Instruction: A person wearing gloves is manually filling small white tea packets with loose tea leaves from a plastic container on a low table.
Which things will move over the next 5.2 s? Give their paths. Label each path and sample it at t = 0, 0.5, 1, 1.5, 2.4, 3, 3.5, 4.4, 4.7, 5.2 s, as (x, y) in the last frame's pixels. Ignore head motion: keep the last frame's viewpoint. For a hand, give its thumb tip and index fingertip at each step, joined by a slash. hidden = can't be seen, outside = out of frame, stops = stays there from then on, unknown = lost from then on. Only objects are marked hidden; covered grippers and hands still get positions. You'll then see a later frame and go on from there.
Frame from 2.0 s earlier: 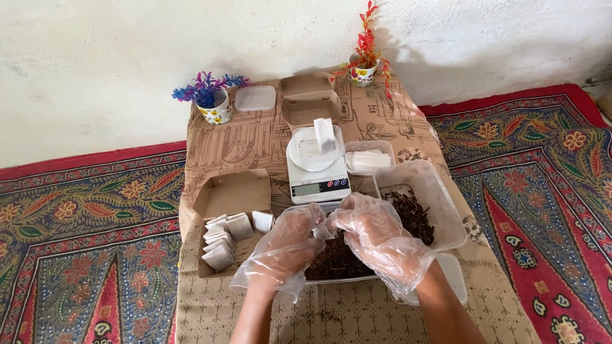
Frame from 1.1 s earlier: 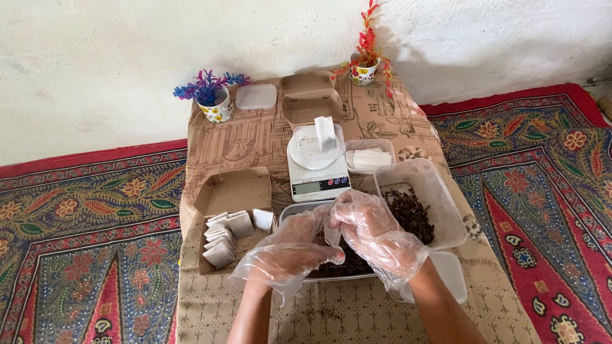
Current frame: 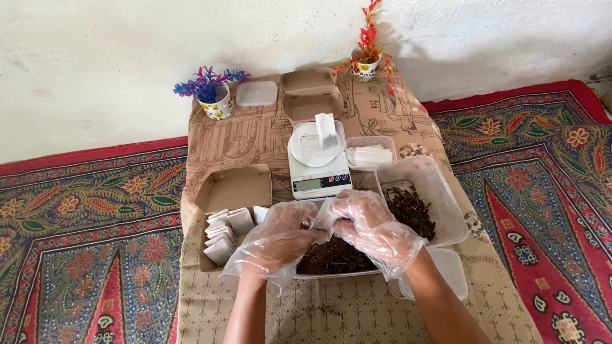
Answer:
white paper tea packet: (325, 217) (327, 207) (326, 208) (320, 207) (309, 197) (309, 198) (312, 208) (325, 214) stops
left hand: (325, 232)/(323, 229) (332, 219)/(332, 209) (311, 223)/(330, 209) (299, 221)/(319, 209) (287, 213)/(305, 203) (292, 218)/(312, 208) (289, 216)/(307, 208) (313, 221)/(323, 222) (312, 223)/(324, 224) (301, 217)/(318, 216)
right hand: (333, 224)/(327, 220) (329, 211)/(327, 205) (324, 223)/(324, 206) (338, 221)/(336, 215) (295, 227)/(306, 224) (296, 226)/(295, 228) (360, 236)/(362, 234) (350, 221)/(354, 224) (342, 213)/(346, 218) (357, 209)/(350, 207)

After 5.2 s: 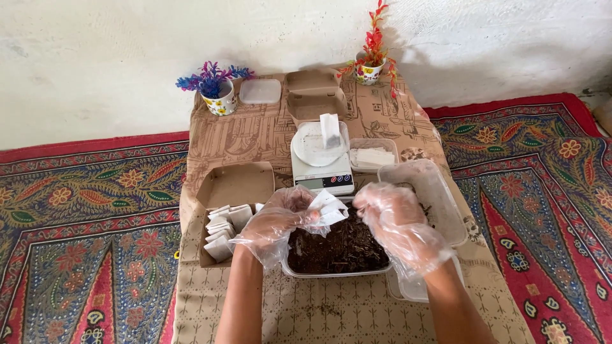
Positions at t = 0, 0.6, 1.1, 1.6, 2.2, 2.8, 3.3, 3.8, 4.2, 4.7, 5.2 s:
white paper tea packet: (328, 208) (322, 204) (323, 204) (319, 203) (331, 211) (332, 210) (327, 206) (331, 205) (334, 203) (337, 211) (343, 215)
left hand: (306, 213)/(322, 213) (291, 213)/(311, 212) (301, 221)/(300, 194) (312, 209)/(305, 195) (324, 213)/(330, 209) (327, 212)/(327, 211) (324, 214)/(332, 207) (332, 229)/(334, 211) (318, 216)/(326, 215) (324, 222)/(335, 214) (323, 215)/(323, 190)
right hand: (362, 207)/(355, 205) (299, 233)/(302, 225) (295, 263)/(294, 241) (301, 240)/(305, 240) (355, 220)/(356, 211) (352, 218)/(351, 207) (334, 222)/(334, 197) (342, 208)/(346, 183) (339, 215)/(347, 192) (330, 216)/(336, 199) (342, 206)/(351, 203)

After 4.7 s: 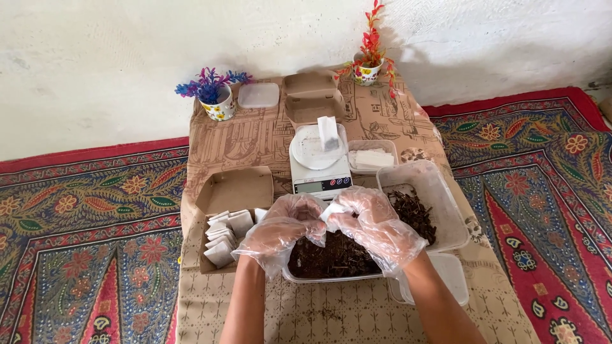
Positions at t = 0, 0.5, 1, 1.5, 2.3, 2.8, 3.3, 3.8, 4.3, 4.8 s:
white paper tea packet: (333, 213) (337, 218) (331, 206) (327, 207) (325, 214) (325, 201) stops
left hand: (319, 225)/(330, 216) (318, 218)/(319, 193) (322, 219)/(329, 203) (314, 209)/(323, 208) (321, 207)/(322, 201) (338, 217)/(328, 196) (324, 200)/(319, 192) (326, 215)/(313, 212) (327, 216)/(316, 210) (330, 208)/(326, 198)
right hand: (326, 218)/(332, 201) (336, 209)/(345, 206) (336, 209)/(345, 208) (344, 207)/(353, 206) (325, 201)/(333, 198) (321, 209)/(330, 206) (338, 207)/(351, 207) (338, 204)/(354, 201) (339, 202)/(346, 205) (331, 205)/(331, 193)

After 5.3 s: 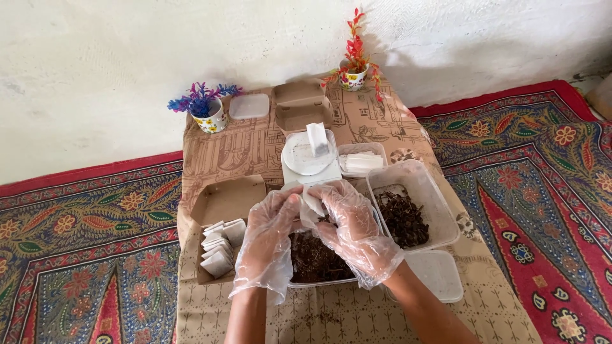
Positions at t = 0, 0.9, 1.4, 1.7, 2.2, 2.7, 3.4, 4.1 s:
white paper tea packet: (311, 205) (307, 200) (322, 203) (327, 199) (327, 198) (329, 198) (331, 202) (331, 211)
left hand: (298, 196)/(302, 188) (310, 208)/(304, 188) (327, 213)/(318, 202) (331, 207)/(323, 201) (330, 209)/(321, 197) (336, 213)/(323, 200) (318, 210)/(299, 179) (340, 227)/(341, 222)
right hand: (311, 223)/(307, 194) (315, 191)/(312, 193) (329, 210)/(330, 202) (335, 207)/(338, 210) (331, 213)/(339, 203) (339, 216)/(338, 200) (341, 206)/(345, 180) (329, 199)/(333, 193)

